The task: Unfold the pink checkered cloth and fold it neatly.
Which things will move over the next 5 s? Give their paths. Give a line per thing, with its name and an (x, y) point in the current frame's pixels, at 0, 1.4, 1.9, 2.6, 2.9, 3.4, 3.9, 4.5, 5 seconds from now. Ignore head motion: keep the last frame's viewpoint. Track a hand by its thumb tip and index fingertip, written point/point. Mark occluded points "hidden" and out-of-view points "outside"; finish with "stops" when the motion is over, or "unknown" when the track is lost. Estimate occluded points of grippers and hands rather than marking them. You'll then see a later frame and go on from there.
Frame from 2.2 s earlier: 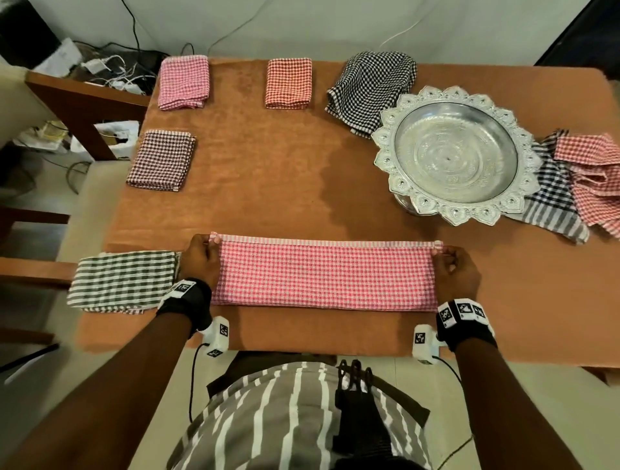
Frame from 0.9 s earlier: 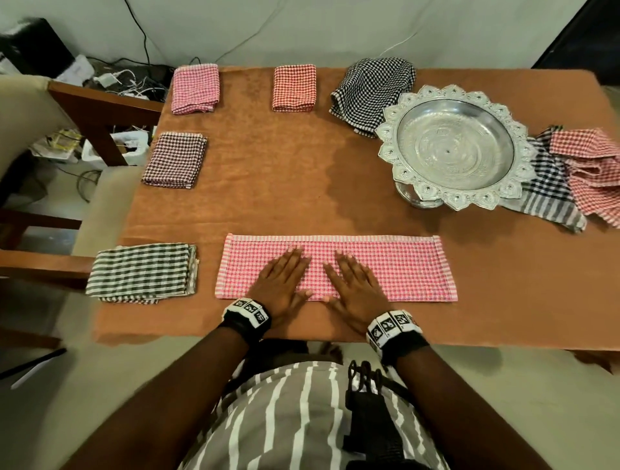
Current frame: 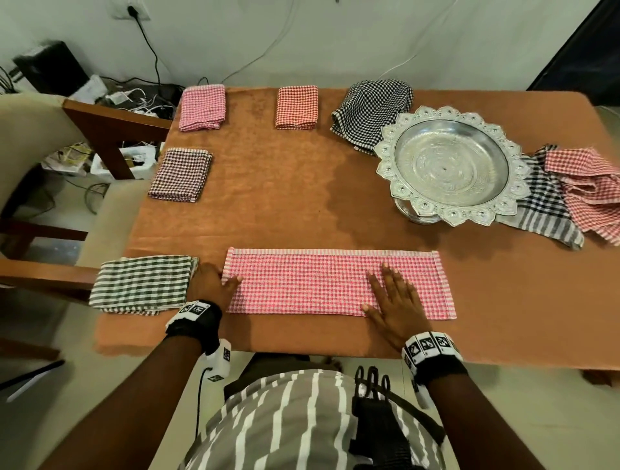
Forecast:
pink checkered cloth: (337, 282) (381, 283) (381, 282) (381, 281) (350, 284) (367, 287) (357, 282) (331, 227) (304, 175)
left hand: (241, 276)/(224, 283) (348, 308)/(345, 261) (351, 308)/(344, 258) (337, 268)/(332, 267) (320, 275)/(322, 268) (352, 308)/(348, 264) (352, 293)/(344, 257) (318, 210)/(312, 209) (284, 220)/(272, 201)
right hand: (366, 303)/(373, 270) (411, 278)/(429, 254) (407, 279)/(430, 257) (359, 279)/(367, 263) (319, 265)/(314, 265) (381, 287)/(400, 257) (356, 292)/(367, 263) (332, 227)/(332, 228) (291, 205)/(295, 181)

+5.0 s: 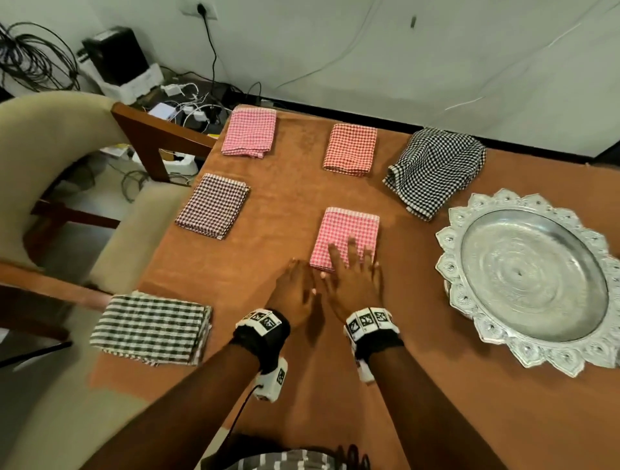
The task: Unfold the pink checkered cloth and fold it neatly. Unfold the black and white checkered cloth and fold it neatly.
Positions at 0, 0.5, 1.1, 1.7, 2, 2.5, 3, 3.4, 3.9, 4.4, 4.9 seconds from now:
black and white checkered cloth with striped border: outside outside outside outside outside outside outside outside (544, 451) outside (301, 385)
left hand: (314, 287)/(304, 259) (319, 308)/(311, 271) (340, 425)/(352, 364) (363, 450)/(395, 395) (363, 450)/(393, 390) (397, 404)/(397, 383) (395, 413)/(394, 393) (379, 412)/(398, 378) outside/(424, 417) (352, 408)/(347, 414) (197, 298)/(209, 300)
right hand: (325, 271)/(335, 242) (329, 262)/(330, 238) (366, 400)/(362, 364) (426, 469)/(417, 437) (501, 454)/(492, 440) (586, 356)/(592, 331) (591, 366)/(587, 365) (571, 389)/(576, 380) outside outside/(352, 445) (426, 433)/(425, 420)

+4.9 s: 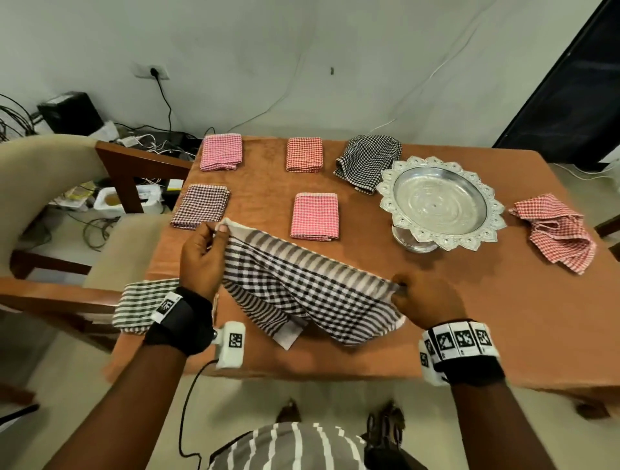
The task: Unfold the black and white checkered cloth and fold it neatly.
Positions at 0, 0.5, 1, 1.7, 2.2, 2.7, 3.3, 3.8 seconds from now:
black and white checkered cloth with striped border: (305, 289) (275, 193) (291, 255) (306, 305) (310, 301) (310, 296) (309, 297) (315, 304)
left hand: (225, 226)/(231, 232) (161, 133)/(161, 131) (213, 300)/(216, 302) (224, 366)/(239, 361) (271, 348)/(257, 313) (302, 300)/(287, 274) (250, 250)/(252, 225) (241, 274)/(238, 266)
right hand: (394, 295)/(392, 292) (420, 165)/(416, 149) (394, 313)/(379, 304) (408, 361)/(390, 354) (356, 334)/(362, 302) (313, 299)/(311, 272) (348, 236)/(342, 215) (380, 267)/(374, 261)

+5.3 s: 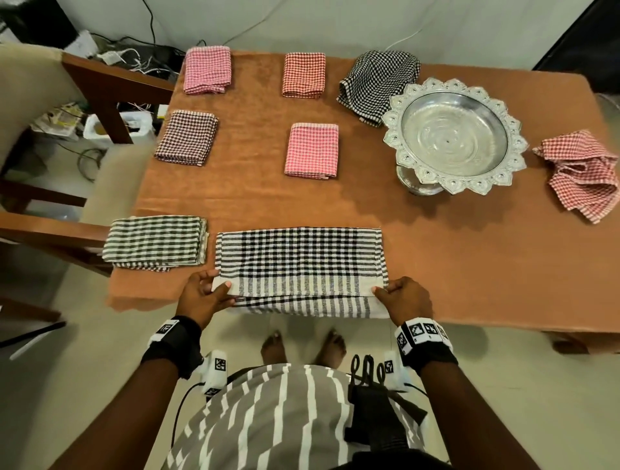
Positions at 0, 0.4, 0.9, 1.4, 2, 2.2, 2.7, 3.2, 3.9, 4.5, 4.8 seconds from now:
black and white checkered cloth with striped border: (300, 269) (300, 270) (305, 277) (303, 276) (308, 252) (310, 187) (318, 252) (320, 256) (326, 255) (344, 254) (364, 254)
left hand: (227, 284)/(217, 275) (224, 285)/(216, 276) (228, 308)/(220, 299) (228, 247)/(222, 235) (230, 217)/(222, 215) (216, 174)/(214, 167) (231, 288)/(238, 286) (249, 268)/(233, 257) (257, 250)/(249, 248) (283, 205)/(275, 169) (353, 205)/(346, 170)
right hand: (375, 288)/(388, 293) (378, 288)/(384, 285) (390, 312)/(396, 307) (377, 245)/(387, 230) (388, 213)/(393, 210) (407, 187)/(414, 180) (399, 302)/(396, 295) (310, 290)/(311, 259) (258, 277)/(256, 245) (309, 270)/(305, 267) (366, 277)/(361, 281)

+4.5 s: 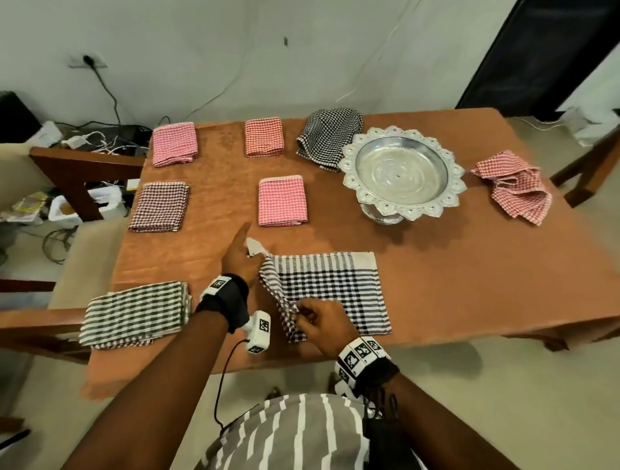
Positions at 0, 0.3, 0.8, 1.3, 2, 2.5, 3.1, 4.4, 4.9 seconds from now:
black and white checkered cloth with striped border: (327, 293) (345, 289) (353, 296) (342, 295) (342, 291) (337, 293) (329, 292) (231, 288) (152, 308)
left hand: (262, 256)/(250, 224) (327, 245)/(315, 214) (348, 271)/(351, 244) (327, 307)/(313, 273) (322, 322)/(325, 316) (308, 286)/(311, 282) (298, 282)/(289, 279) (202, 287)/(188, 276) (127, 299)/(97, 292)
right hand: (296, 315)/(292, 312) (351, 312)/(348, 316) (398, 323)/(401, 329) (356, 330)/(362, 297) (371, 342)/(366, 318) (376, 293)/(376, 280) (355, 289)/(366, 265) (255, 288)/(265, 272) (162, 318)/(154, 290)

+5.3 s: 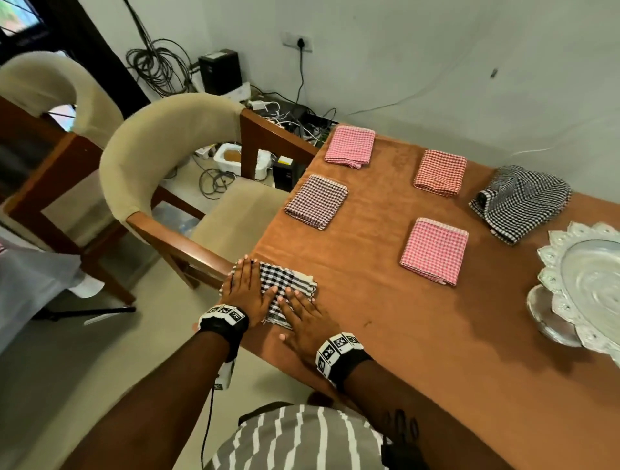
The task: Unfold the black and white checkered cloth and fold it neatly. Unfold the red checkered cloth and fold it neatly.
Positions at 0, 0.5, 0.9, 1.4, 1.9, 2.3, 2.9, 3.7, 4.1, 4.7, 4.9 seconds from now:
black and white checkered cloth with striped border: (279, 291) (265, 288) stops
right hand: (282, 331)/(282, 296) (392, 345)/(404, 322) (574, 412)/(586, 401) outside outside outside outside outside outside outside outside

